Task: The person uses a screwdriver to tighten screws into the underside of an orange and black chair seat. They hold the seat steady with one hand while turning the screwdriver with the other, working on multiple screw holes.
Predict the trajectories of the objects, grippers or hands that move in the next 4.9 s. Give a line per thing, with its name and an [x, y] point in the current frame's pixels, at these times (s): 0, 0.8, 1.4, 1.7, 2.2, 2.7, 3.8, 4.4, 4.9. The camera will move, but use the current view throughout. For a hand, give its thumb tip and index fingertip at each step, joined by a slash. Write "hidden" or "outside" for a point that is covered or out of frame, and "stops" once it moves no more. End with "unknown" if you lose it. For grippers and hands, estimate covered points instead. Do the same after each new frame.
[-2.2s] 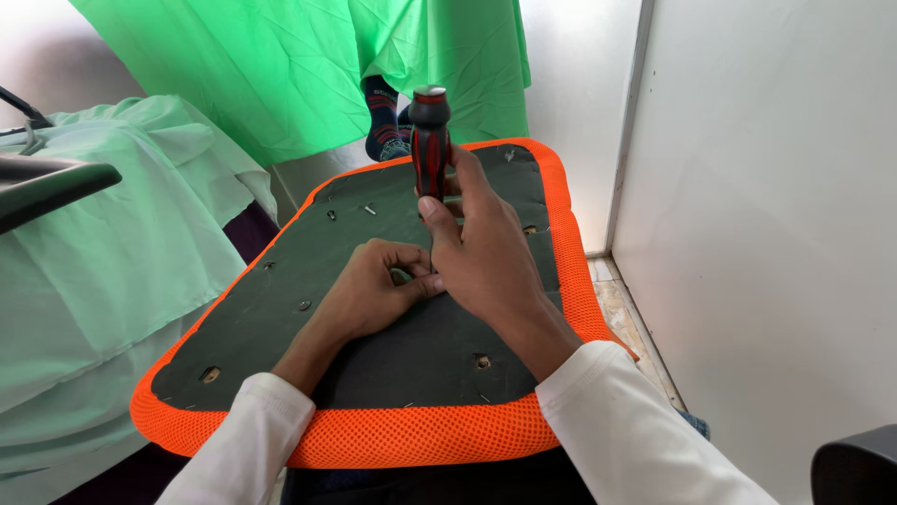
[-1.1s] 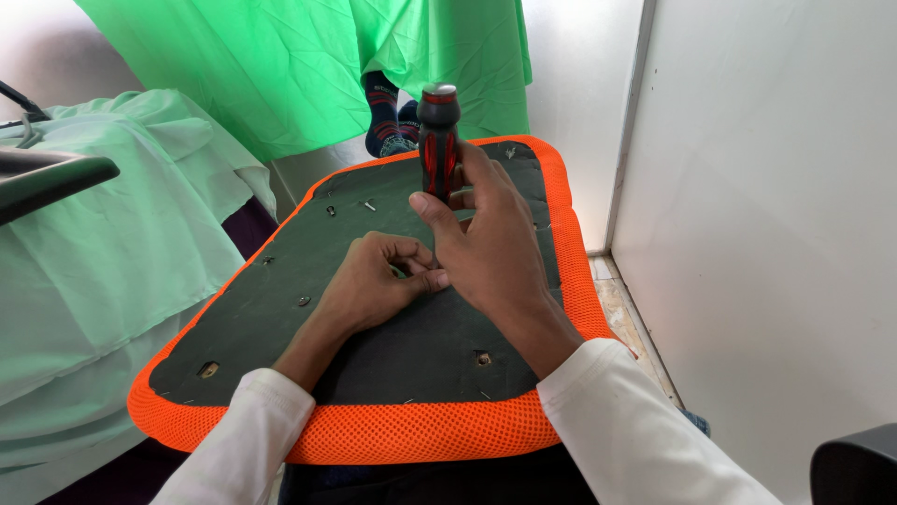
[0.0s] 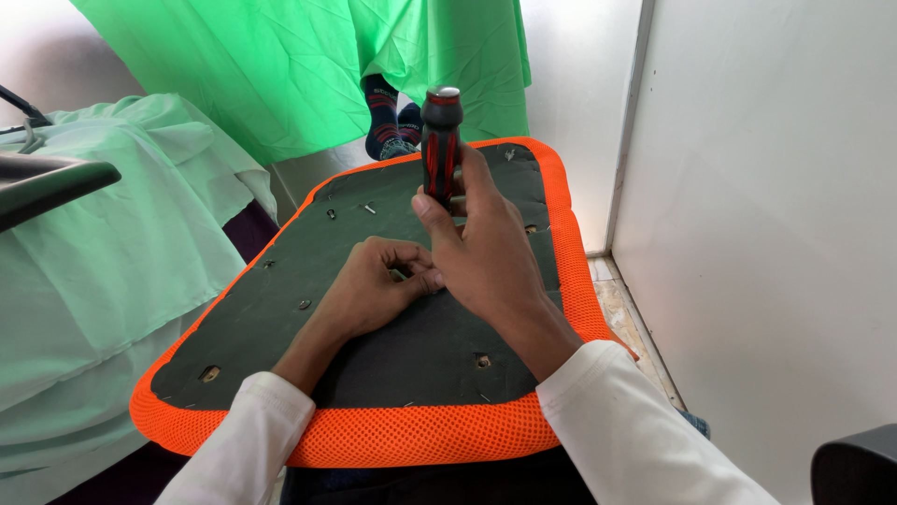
red and black screwdriver: [439, 184] [471, 164] [461, 172] [459, 174] [458, 175] [457, 178] [447, 184] stops
left hand: [442, 280]/[444, 276] [451, 292]/[428, 293] [453, 291]/[419, 290] [457, 289]/[432, 285] [456, 290]/[416, 293] [439, 296]/[428, 291] [435, 300]/[438, 291] [439, 286]/[432, 279] [435, 287]/[431, 284]
right hand: [418, 201]/[443, 144] [446, 178]/[483, 136] [437, 185]/[470, 141] [433, 187]/[467, 143] [431, 187]/[466, 141] [428, 185]/[469, 137] [421, 194]/[459, 148] [417, 202]/[452, 158] [416, 192]/[451, 151]

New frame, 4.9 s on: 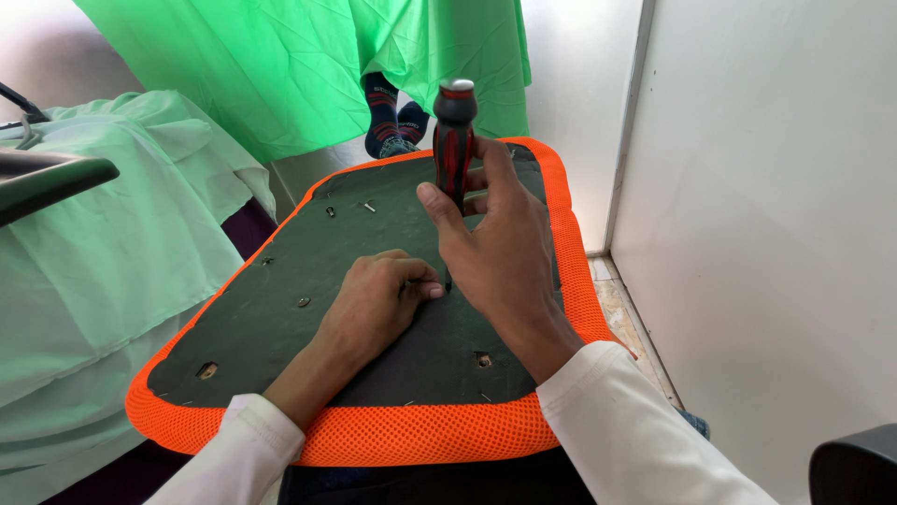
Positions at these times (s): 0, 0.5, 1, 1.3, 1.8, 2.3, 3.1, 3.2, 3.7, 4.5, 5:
red and black screwdriver: [451, 184] [452, 184] [447, 191] [450, 184] [449, 180] [458, 181] [455, 183] [454, 183] [463, 180] stops
left hand: [438, 287]/[434, 284] [449, 291]/[435, 287] [445, 289]/[428, 289] [445, 288]/[431, 285] [445, 287]/[435, 283] [444, 284]/[443, 280] [434, 291]/[427, 289] [435, 290]/[427, 290] [437, 286]/[424, 286] [424, 274]/[430, 285] [424, 271]/[432, 283]
right hand: [422, 191]/[457, 151] [420, 196]/[474, 127] [421, 201]/[462, 132] [424, 195]/[466, 129] [428, 198]/[464, 125] [433, 190]/[479, 110] [431, 194]/[478, 118] [432, 196]/[477, 120] [447, 201]/[484, 123] [437, 187]/[476, 121] [442, 186]/[484, 120]

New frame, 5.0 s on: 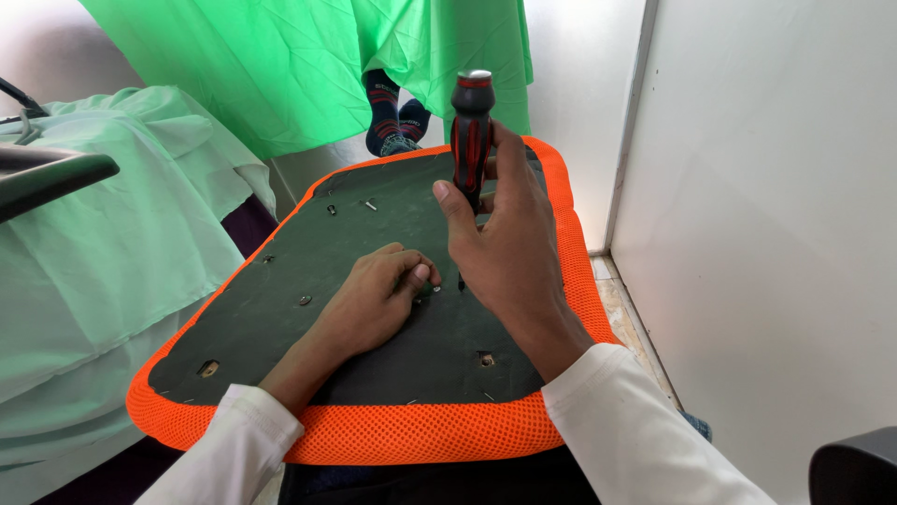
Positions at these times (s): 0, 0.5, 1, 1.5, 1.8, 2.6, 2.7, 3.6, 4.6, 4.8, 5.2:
red and black screwdriver: [468, 178] [473, 179] [473, 178] [461, 178] [472, 176] [469, 182] [469, 185] [500, 183] [484, 186] [490, 183] [492, 184]
left hand: [423, 271]/[431, 282] [434, 289]/[432, 281] [440, 289]/[431, 283] [436, 289]/[434, 281] [433, 294]/[429, 288] [429, 295]/[428, 288] [430, 296]/[426, 287] [435, 279]/[426, 279] [449, 302]/[448, 296] [468, 312]/[468, 303] [464, 301]/[467, 285]
right hand: [441, 186]/[483, 119] [443, 186]/[486, 121] [442, 186]/[487, 116] [436, 191]/[478, 120] [460, 187]/[521, 80] [448, 191]/[506, 105] [446, 188]/[499, 102] [490, 174]/[551, 85] [472, 174]/[523, 89] [477, 169]/[528, 84] [481, 170]/[531, 87]

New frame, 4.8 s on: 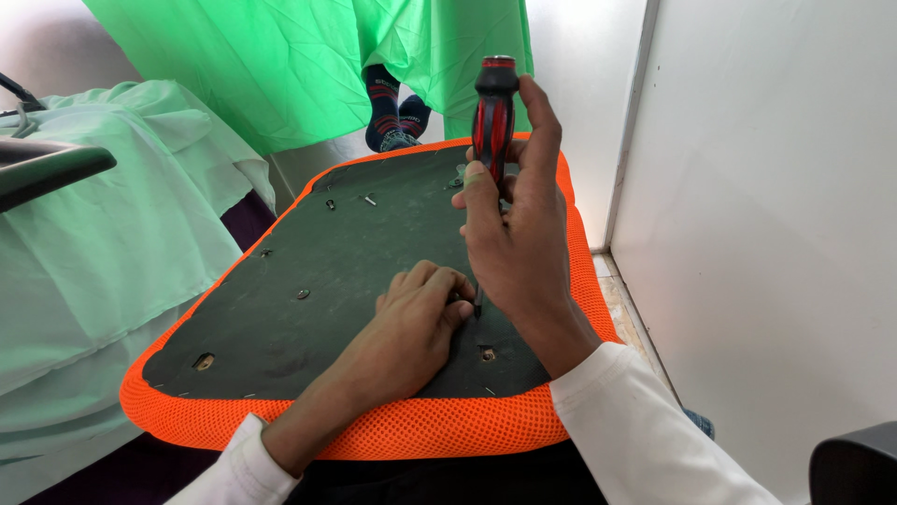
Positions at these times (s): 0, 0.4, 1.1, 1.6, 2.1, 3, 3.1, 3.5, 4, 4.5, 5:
red and black screwdriver: [489, 178] [492, 179] [508, 184] [572, 205] [549, 229] [603, 165] [608, 163] stops
orange and black chair seat: [391, 289] [391, 289] [391, 289] [391, 289] [391, 289] [396, 275] stops
dark bolt: [411, 309] [411, 309] [411, 309] [411, 309] [411, 309] [498, 265] [503, 262] [530, 248] hidden hidden hidden
dark bolt: hidden hidden [427, 305] [427, 305] [427, 305] [502, 266] [507, 263] [539, 247] hidden hidden hidden
left hand: [468, 309]/[468, 300] [464, 298]/[466, 281] [405, 269]/[422, 262] [315, 289]/[333, 277] [416, 244]/[427, 232] [537, 243]/[519, 233] [542, 232]/[521, 226] [537, 252]/[531, 241] [556, 258]/[570, 247] [450, 260]/[461, 249] [480, 267]/[476, 213]
right hand: [476, 164]/[528, 77] [480, 165]/[530, 80] [481, 200]/[518, 122] [543, 230]/[599, 148] [515, 257]/[582, 165] [578, 187]/[639, 113] [583, 186]/[644, 112] [591, 184]/[655, 110] [591, 184]/[657, 109] [591, 185]/[656, 111] [588, 175]/[651, 103]

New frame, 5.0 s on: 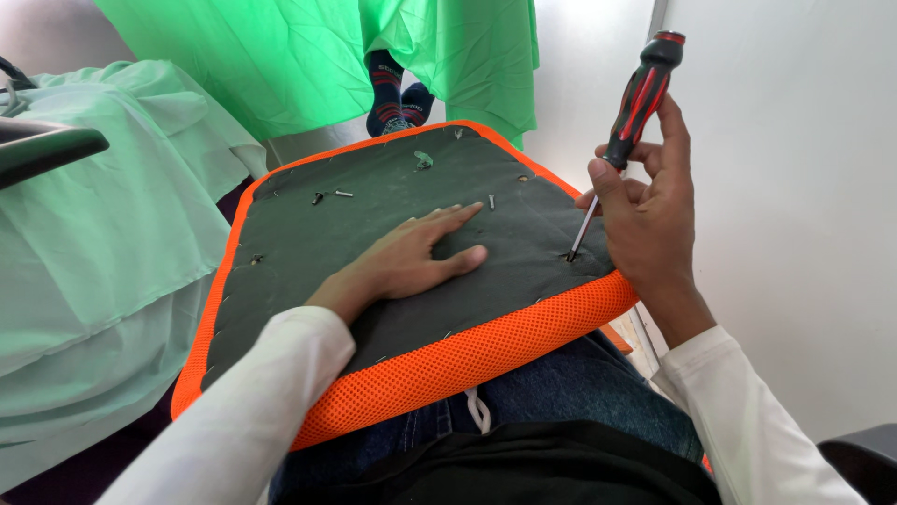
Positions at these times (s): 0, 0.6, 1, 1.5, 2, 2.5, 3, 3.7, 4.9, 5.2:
red and black screwdriver: [619, 147] [638, 157] [635, 157] [640, 153] [634, 144] [621, 158] [658, 143] [574, 197] [442, 174] [417, 188]
orange and black chair seat: [399, 260] [399, 256] [396, 256] [397, 253] [398, 258] [399, 259] [390, 272] [378, 275] [396, 282] [396, 282]
silver screw: [492, 202] [492, 202] [521, 193] [509, 185] stops
left hand: [482, 256]/[478, 200] [553, 252]/[552, 200] [528, 222]/[533, 198] [491, 208]/[497, 167] [303, 277]/[301, 259] [284, 313]/[292, 290] [303, 373]/[322, 333] [310, 381]/[325, 342] [384, 296]/[399, 281] [382, 294]/[397, 280]
right hand: [594, 164]/[662, 91] [615, 165]/[678, 115] [613, 165]/[676, 113] [621, 158]/[677, 109] [605, 155]/[683, 103] [578, 180]/[678, 117] [613, 161]/[713, 118] [535, 219]/[623, 159] [419, 201]/[470, 117] [403, 218]/[441, 121]

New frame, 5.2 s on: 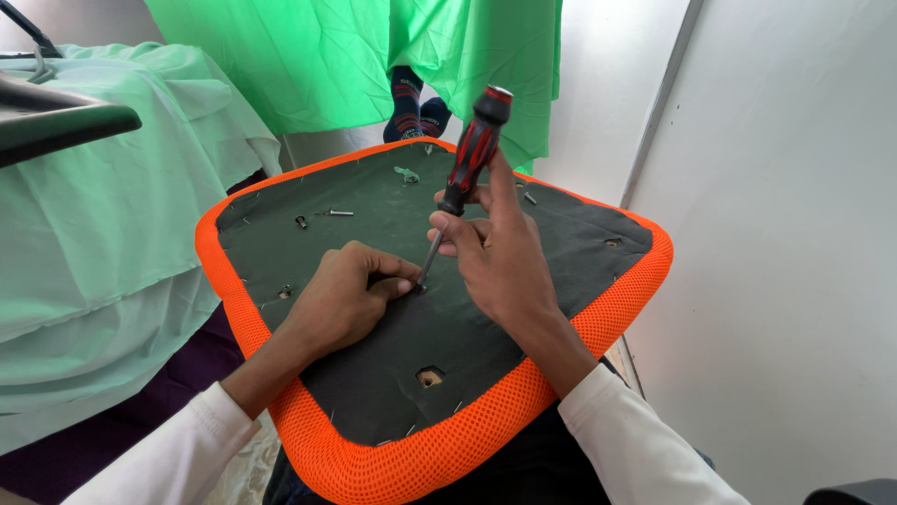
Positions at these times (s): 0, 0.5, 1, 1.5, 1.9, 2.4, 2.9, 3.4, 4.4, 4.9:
red and black screwdriver: [458, 188] [446, 181] [446, 180] [440, 178] [440, 177] [430, 179] [436, 176] [440, 172] [445, 174] [431, 177]
left hand: [406, 283]/[420, 272] [417, 286]/[422, 263] [426, 275]/[422, 275] [424, 277]/[424, 273] [423, 281]/[425, 280] [432, 280]/[431, 275] [439, 285]/[417, 285] [436, 278]/[437, 272] [438, 273]/[446, 256] [438, 273]/[444, 257]
right hand: [443, 213]/[489, 132] [431, 214]/[453, 143] [430, 213]/[458, 145] [425, 210]/[455, 137] [423, 214]/[454, 149] [392, 195]/[424, 157] [419, 192]/[451, 130] [431, 188]/[455, 122] [420, 189]/[444, 131] [408, 201]/[430, 144]

